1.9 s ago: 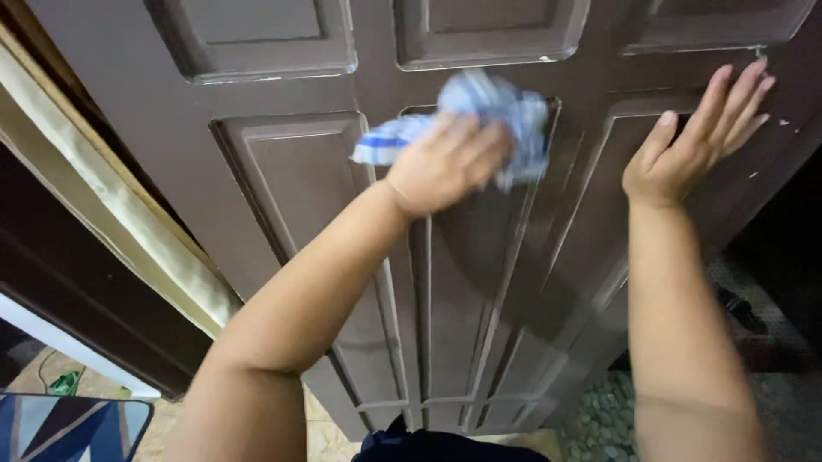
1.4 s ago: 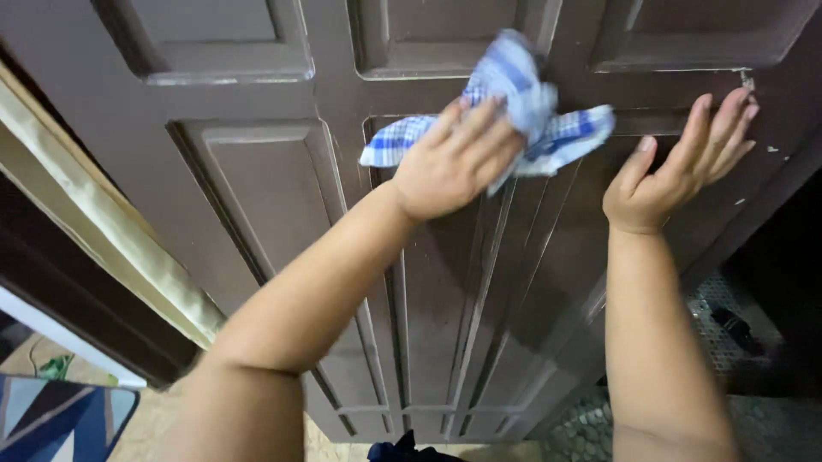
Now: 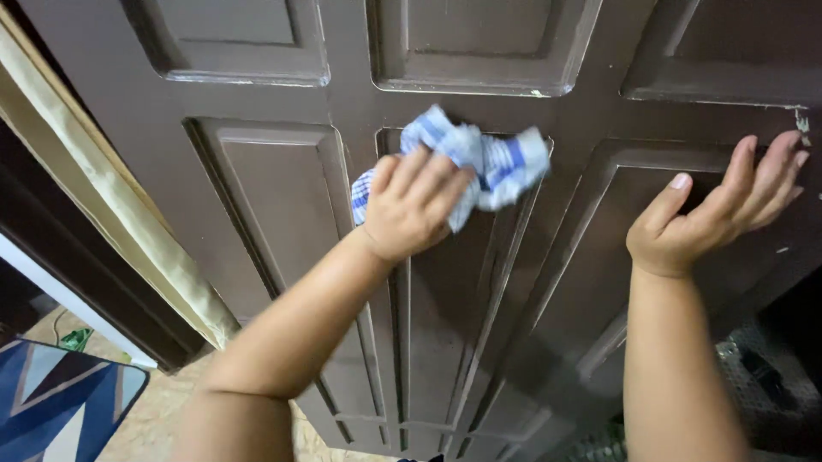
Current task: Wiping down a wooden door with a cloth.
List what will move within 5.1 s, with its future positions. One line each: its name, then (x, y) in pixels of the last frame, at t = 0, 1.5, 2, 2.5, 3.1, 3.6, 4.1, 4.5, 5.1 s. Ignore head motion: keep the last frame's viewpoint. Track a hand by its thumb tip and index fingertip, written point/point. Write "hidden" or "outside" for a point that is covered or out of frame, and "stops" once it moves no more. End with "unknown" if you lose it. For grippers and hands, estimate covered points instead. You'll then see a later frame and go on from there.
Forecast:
blue and white checked cloth: (460, 164) (401, 274) (399, 259) (390, 218) (519, 181) (536, 285) (617, 237) (702, 274) (693, 213)
left hand: (453, 197)/(470, 167) (420, 291)/(419, 272) (413, 280)/(414, 262) (409, 258)/(407, 248) (534, 233)/(549, 201) (546, 306)/(562, 283) (631, 272)/(652, 239) (675, 291)/(658, 243) (540, 201)/(533, 150)
right hand: (683, 181)/(749, 139) (693, 177)/(750, 149) (686, 182)/(741, 158) (706, 195)/(779, 163) (668, 187)/(736, 150) (645, 221)/(660, 179) (627, 294)/(677, 254) (674, 313)/(752, 260) (645, 241)/(651, 229)

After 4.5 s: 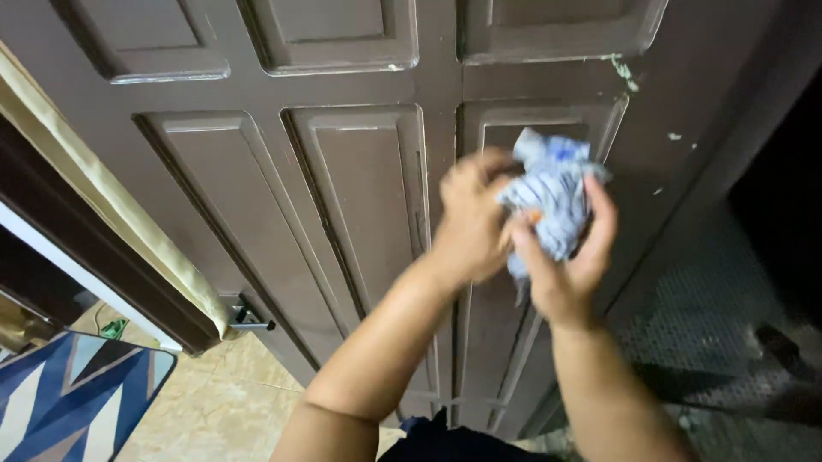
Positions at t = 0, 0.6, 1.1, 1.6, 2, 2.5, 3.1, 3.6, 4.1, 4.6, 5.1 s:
blue and white checked cloth: (550, 199) (578, 156) (555, 129) (483, 181) (469, 280) (536, 169) (650, 111) (639, 164) (553, 285) (528, 313) (580, 251)
left hand: (534, 216)/(519, 177) (444, 154)/(428, 108) (415, 174)/(420, 134) (413, 180)/(421, 137) (435, 167)/(430, 132) (433, 163)/(431, 128) (546, 203)/(542, 159) stops
right hand: (527, 233)/(584, 182) (543, 186)/(546, 174) (495, 160)/(529, 133) (462, 202)/(472, 186) (457, 290)/(449, 280) (517, 205)/(527, 184) (643, 168)/(650, 147) (625, 198)/(635, 180) (553, 292)/(560, 280) (530, 321)/(539, 306) (572, 275)/(580, 265)

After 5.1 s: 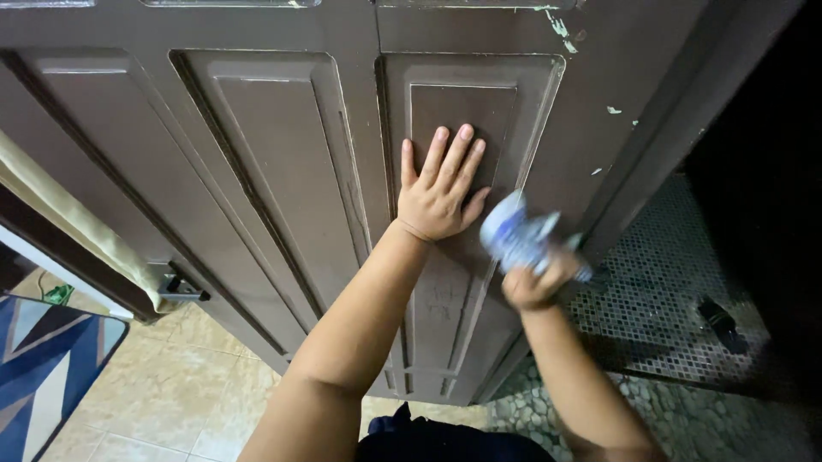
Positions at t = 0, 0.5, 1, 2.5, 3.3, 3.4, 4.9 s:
blue and white checked cloth: (524, 239) (539, 220) (434, 279) (423, 165) (358, 284) (360, 283) (365, 238)
left hand: (484, 188)/(479, 141) (479, 190)/(473, 145) (390, 304)/(389, 274) (381, 312)/(392, 285) (359, 296)/(357, 276) (351, 277)/(345, 259) (374, 250)/(369, 247)
right hand: (515, 263)/(523, 253) (527, 249)/(538, 240) (425, 291)/(434, 278) (403, 199)/(402, 184) (365, 304)/(355, 276) (370, 292)/(366, 250) (468, 137)/(485, 92)

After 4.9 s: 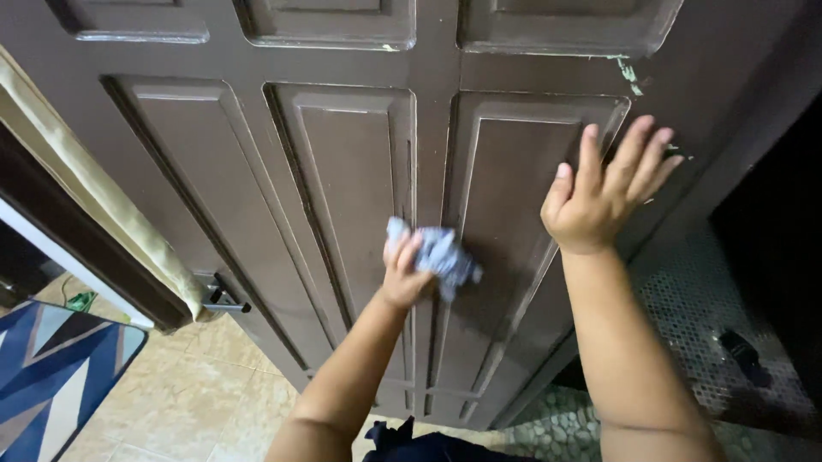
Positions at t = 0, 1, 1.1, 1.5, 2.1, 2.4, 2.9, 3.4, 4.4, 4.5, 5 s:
blue and white checked cloth: (437, 254) (555, 89) (553, 166) (516, 193) (466, 258) (425, 68) (454, 222) (400, 279) (339, 120) (414, 94) (418, 285)
left hand: (443, 266)/(442, 262) (557, 123)/(548, 123) (551, 198)/(544, 196) (530, 215)/(537, 195) (466, 268)/(472, 254) (464, 112)/(442, 68) (441, 237)/(443, 227) (400, 287)/(391, 263) (349, 118)/(345, 110) (416, 128)/(410, 117) (408, 279)/(407, 276)
right hand: (564, 163)/(588, 123) (598, 200)/(627, 158) (593, 203)/(627, 161) (600, 199)/(621, 160) (582, 203)/(618, 161) (588, 203)/(618, 164) (574, 193)/(613, 157) (456, 182)/(478, 140) (453, 180)/(476, 139) (454, 180)/(475, 142) (452, 182)/(468, 145)

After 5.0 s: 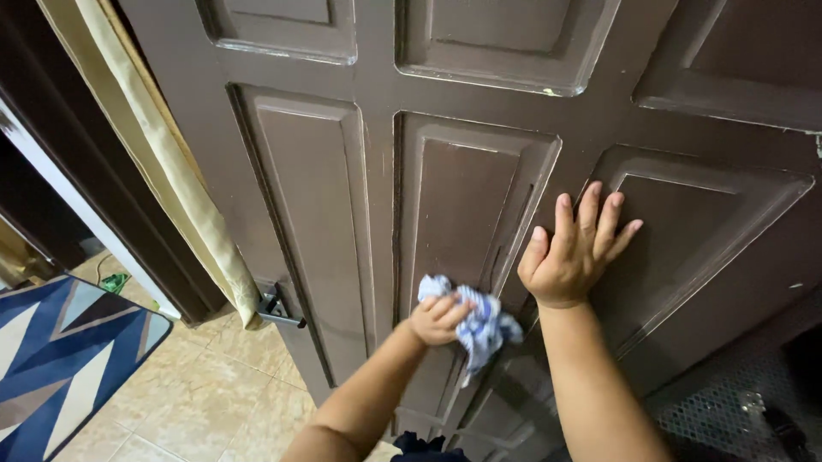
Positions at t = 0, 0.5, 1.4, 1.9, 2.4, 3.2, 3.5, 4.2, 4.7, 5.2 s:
blue and white checked cloth: (475, 321) (399, 162) (417, 301) (312, 132) (482, 196) (375, 166) (390, 270) (426, 255) (371, 243) (329, 262)
left hand: (465, 312)/(465, 310) (408, 194)/(412, 170) (414, 307)/(414, 294) (322, 156)/(301, 122) (492, 226)/(497, 196) (400, 180)/(396, 164) (404, 267)/(396, 255) (426, 266)/(425, 238) (332, 321)/(347, 296) (308, 328)/(319, 299)
right hand: (542, 227)/(566, 193) (510, 248)/(549, 216) (487, 258)/(519, 231) (483, 263)/(514, 238) (496, 270)/(522, 243) (533, 282)/(553, 255) (537, 283)/(558, 255) (517, 310)/(558, 297) (381, 247)/(396, 225) (326, 274)/(313, 262)

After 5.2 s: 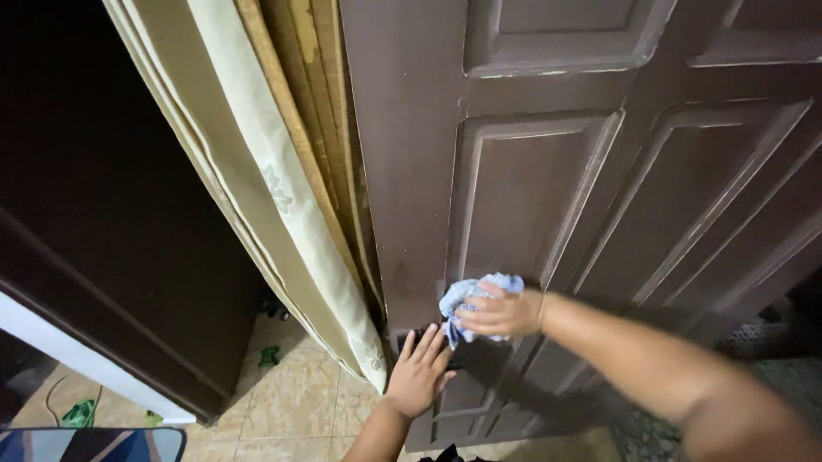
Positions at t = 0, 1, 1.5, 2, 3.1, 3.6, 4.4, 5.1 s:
blue and white checked cloth: (478, 302) (478, 242) (429, 139) (437, 117) (522, 276) (509, 309) (505, 260) (453, 332)
left hand: (457, 377)/(452, 343) (454, 373)/(440, 368) (453, 373)/(437, 373) (449, 366)/(438, 362) (447, 325)/(432, 297) (448, 327)/(434, 300) (438, 336)/(428, 304) (426, 407)/(436, 370)
right hand: (477, 315)/(461, 307) (448, 280)/(449, 266) (410, 185)/(399, 165) (437, 182)/(426, 160) (537, 292)/(536, 283) (504, 316)/(505, 312) (503, 278)/(502, 269) (465, 353)/(447, 340)

